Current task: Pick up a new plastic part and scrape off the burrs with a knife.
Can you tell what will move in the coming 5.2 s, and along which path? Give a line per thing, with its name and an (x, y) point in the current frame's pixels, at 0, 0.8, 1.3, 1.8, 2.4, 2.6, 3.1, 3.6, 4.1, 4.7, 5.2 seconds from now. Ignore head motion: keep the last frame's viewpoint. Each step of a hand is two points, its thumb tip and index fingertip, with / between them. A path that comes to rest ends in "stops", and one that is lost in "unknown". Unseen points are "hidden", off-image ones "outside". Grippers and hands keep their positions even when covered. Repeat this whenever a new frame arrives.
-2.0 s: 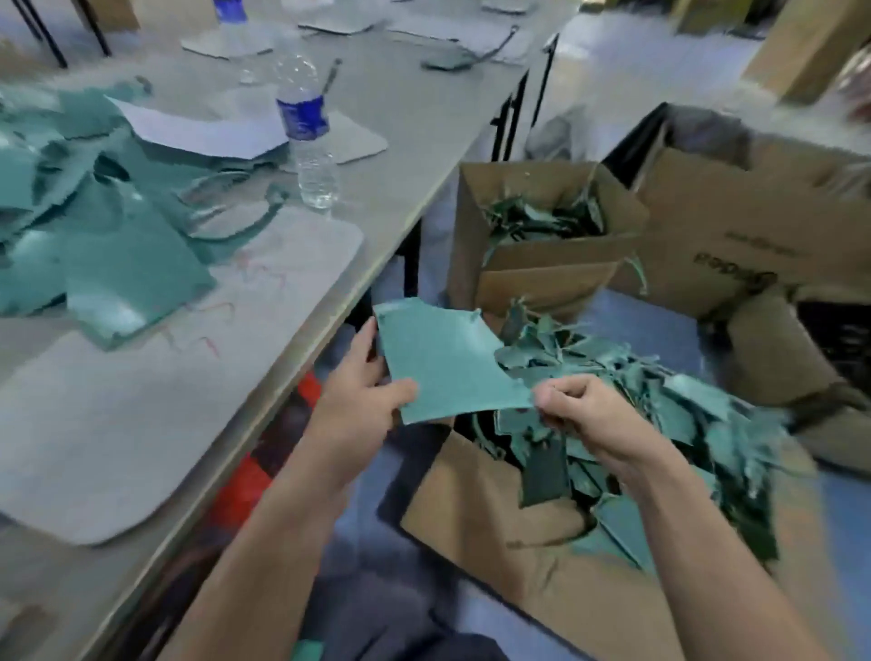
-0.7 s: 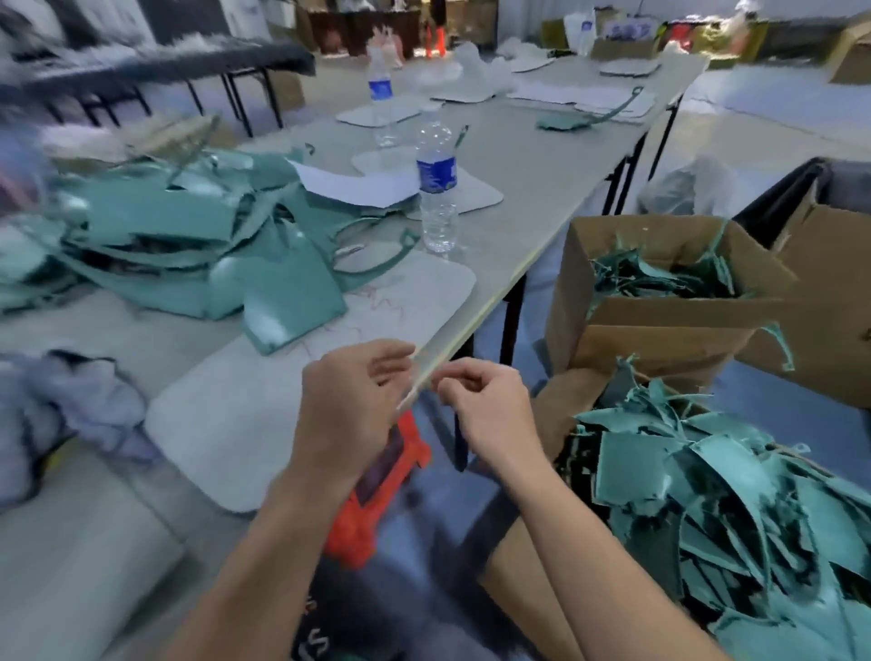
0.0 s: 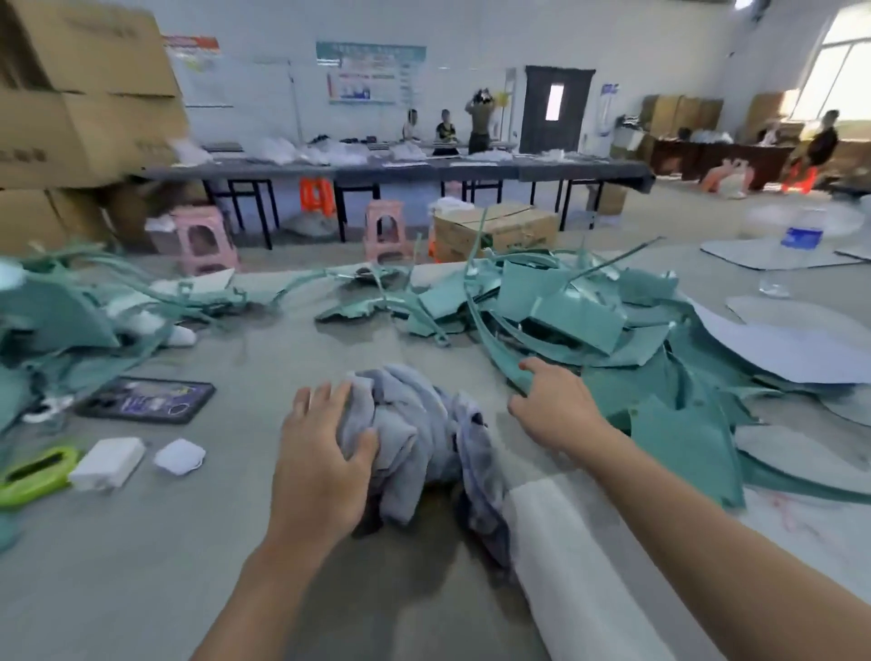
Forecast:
green plastic part with long curved arm: (509, 363) (423, 321) (273, 393) (242, 416) (308, 443) (306, 443) (296, 419) (305, 442) (301, 425) stops
gray-blue cloth: (415, 439) (371, 453) (371, 453) (469, 433) (454, 413) stops
knife with yellow handle: hidden hidden hidden (390, 509) (380, 501) (386, 481) (356, 422) (383, 422) (349, 430) (330, 437) (368, 430)
left hand: (366, 430)/(350, 387) (336, 424)/(285, 371) (271, 415)/(267, 396) (236, 443)/(245, 431) (254, 488)/(291, 438) (259, 483)/(287, 440) (254, 464)/(270, 430) (265, 486)/(284, 433) (285, 461)/(285, 426) (279, 451)/(284, 422) (279, 447)/(292, 430)
right hand: (520, 397)/(524, 363) (416, 290)/(414, 289) (350, 405)/(344, 406) (456, 346)/(467, 299) (405, 492)/(421, 497) (414, 481)/(427, 498) (375, 447)/(360, 469) (402, 446)/(386, 464) (369, 444)/(364, 467) (351, 452)/(358, 477) (383, 441)/(393, 467)

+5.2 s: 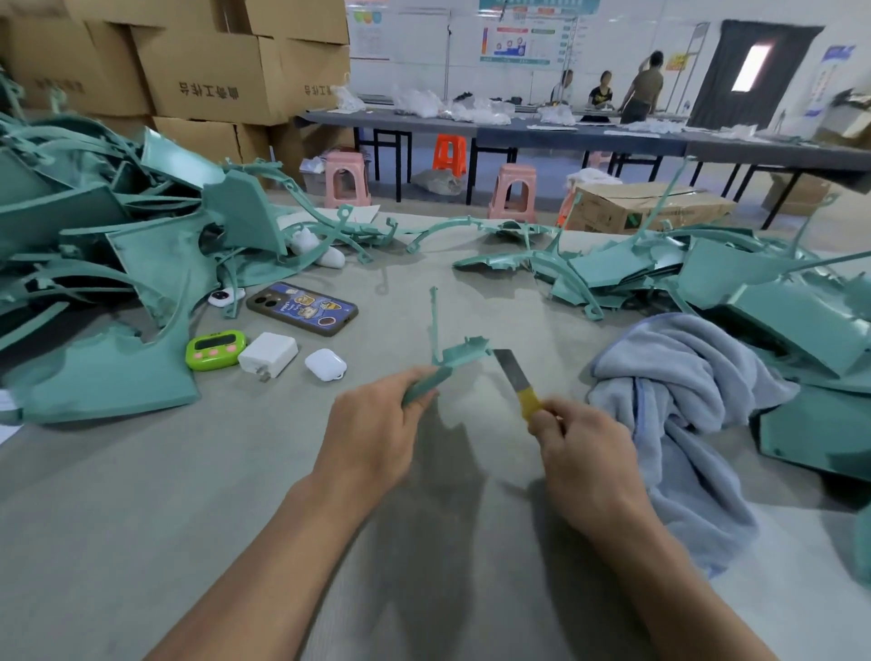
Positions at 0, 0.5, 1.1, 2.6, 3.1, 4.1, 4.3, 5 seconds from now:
green plastic part with long curved arm: (446, 365) (463, 374) (471, 388) (432, 402) (427, 401) (419, 415) stops
knife with yellow handle: (524, 391) (538, 371) (544, 373) (502, 413) (501, 414) (503, 427) (510, 418) (503, 430)
left hand: (424, 383)/(439, 369) (451, 384)/(465, 374) (444, 399)/(461, 385) (390, 402)/(410, 397) (390, 395)/(410, 392) (386, 408)/(401, 401) stops
right hand: (533, 408)/(540, 440) (546, 394)/(552, 423) (555, 399)/(555, 423) (520, 434)/(518, 455) (518, 428)/(518, 451) (524, 443)/(528, 468) (531, 438)/(539, 461) (524, 446)/(531, 470)

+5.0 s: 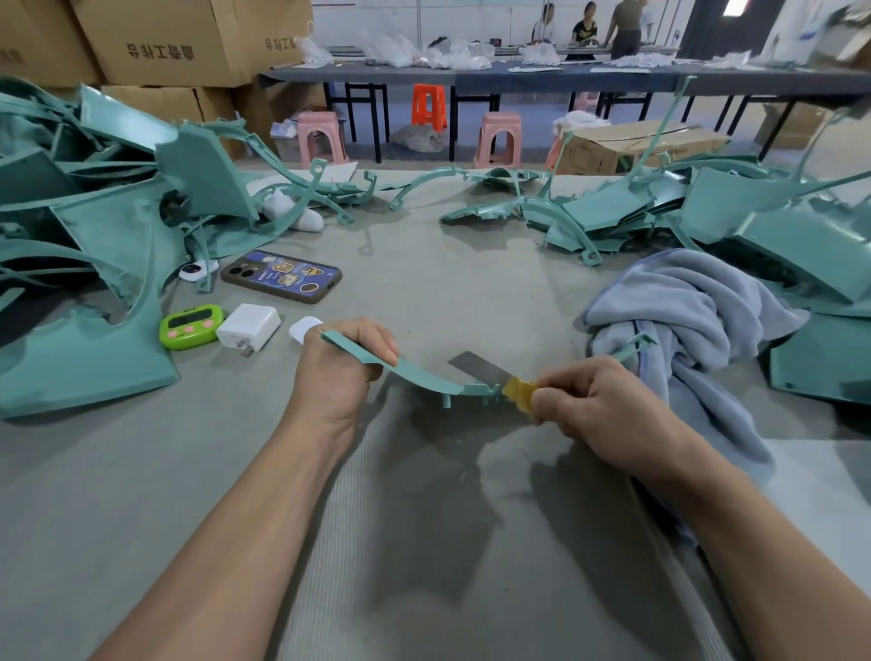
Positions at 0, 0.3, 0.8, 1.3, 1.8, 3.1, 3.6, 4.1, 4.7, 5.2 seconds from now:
green plastic part with long curved arm: (419, 376) (417, 373) (430, 381) (430, 383) (429, 378) (430, 366) (380, 322) (388, 326) (393, 332) (380, 348)
knife with yellow handle: (508, 384) (525, 356) (514, 380) (518, 377) (531, 363) (608, 314) (584, 310) (532, 333) (588, 303) (593, 301)
left hand: (382, 369)/(400, 361) (378, 361)/(396, 354) (378, 367)/(405, 370) (377, 369)/(407, 356) (376, 369)/(408, 344) (380, 373)/(400, 339) (346, 350)/(352, 332) (358, 344)/(362, 332) (353, 342)/(365, 317) (352, 338)/(374, 307)
right hand: (530, 400)/(539, 424) (543, 373)/(548, 400) (535, 389)/(545, 416) (537, 386)/(547, 415) (547, 370)/(566, 403) (624, 329)/(638, 372) (595, 336)/(584, 369) (554, 347)/(559, 382) (569, 328)/(547, 335) (578, 331)/(555, 334)

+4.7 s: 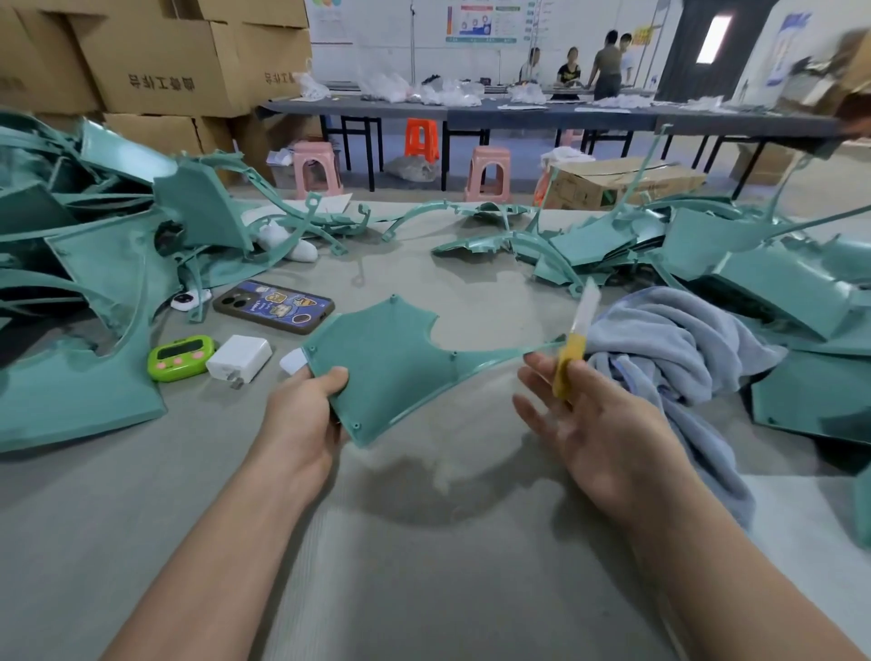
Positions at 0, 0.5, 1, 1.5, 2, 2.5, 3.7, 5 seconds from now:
green plastic part with long curved arm: (384, 365) (371, 384) (407, 379) (435, 376) (433, 361) (445, 380) (449, 373) (444, 371)
knife with yellow handle: (574, 341) (579, 339) (590, 336) (610, 321) (610, 344) (474, 392) (536, 358) (582, 348)
left hand: (344, 376)/(356, 351) (343, 374)/(365, 342) (469, 443)/(450, 355) (411, 419)/(433, 354) (416, 378)/(424, 361) (427, 397)/(422, 338) (421, 395)/(426, 345) (412, 393)/(432, 369)
right hand: (556, 364)/(535, 372) (565, 367)/(543, 371) (577, 362)/(564, 360) (592, 349)/(572, 350) (604, 373)/(565, 371) (499, 414)/(482, 432) (557, 377)/(548, 402) (599, 366)/(599, 413)

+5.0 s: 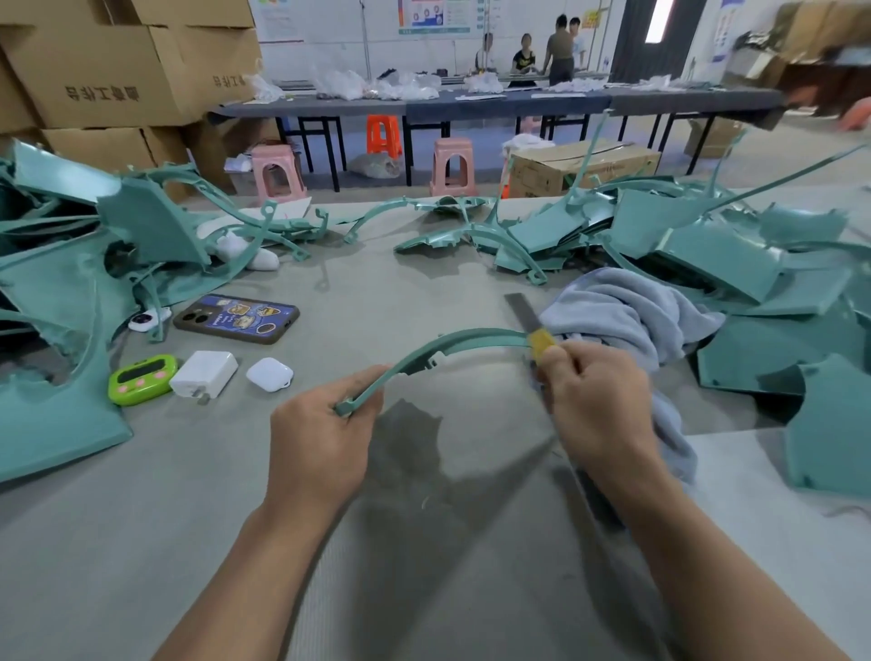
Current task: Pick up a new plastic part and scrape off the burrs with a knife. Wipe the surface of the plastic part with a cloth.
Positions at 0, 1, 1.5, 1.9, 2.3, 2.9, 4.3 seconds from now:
green plastic part with long curved arm: (406, 365) (373, 355) (387, 356) (344, 353) (374, 415) (385, 426) (335, 384)
knife with yellow handle: (535, 331) (543, 347) (561, 350) (564, 341) (483, 343) (451, 382) (452, 427)
left hand: (378, 390)/(393, 364) (347, 380)/(362, 352) (353, 385)/(356, 339) (334, 374)/(326, 397) (361, 392)/(358, 380) (372, 404)/(370, 397) (292, 353)/(309, 347)
right hand: (552, 346)/(555, 390) (554, 353)/(561, 401) (570, 347)/(567, 396) (573, 342)/(582, 395) (503, 360)/(510, 388) (478, 392)/(502, 416) (559, 334)/(576, 348)

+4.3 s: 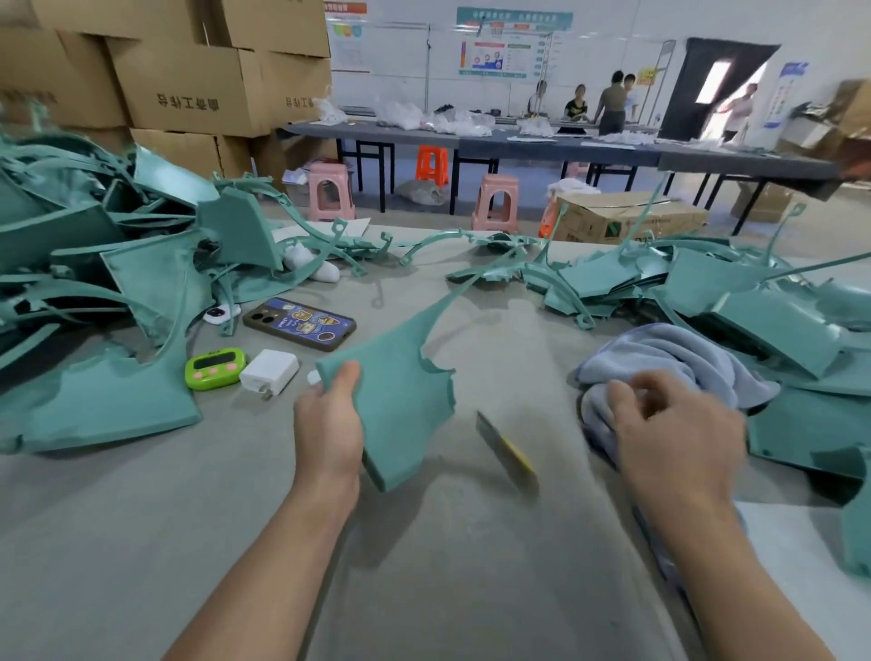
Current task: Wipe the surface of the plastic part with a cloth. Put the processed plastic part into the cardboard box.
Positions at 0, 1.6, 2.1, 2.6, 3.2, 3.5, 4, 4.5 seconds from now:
green plastic part with long curved arm: (395, 398) (424, 412) (402, 428) (380, 444) (652, 456) outside hidden hidden
gray-blue cloth: (664, 379) (618, 370) (428, 444) (528, 404) (565, 532) (565, 532) hidden hidden
left hand: (359, 364)/(377, 361) (388, 419)/(396, 402) unknown
right hand: (615, 381)/(627, 396) (664, 322)/(665, 330) (374, 434)/(363, 420) (530, 424)/(505, 398) (693, 445)/(687, 398) outside unknown

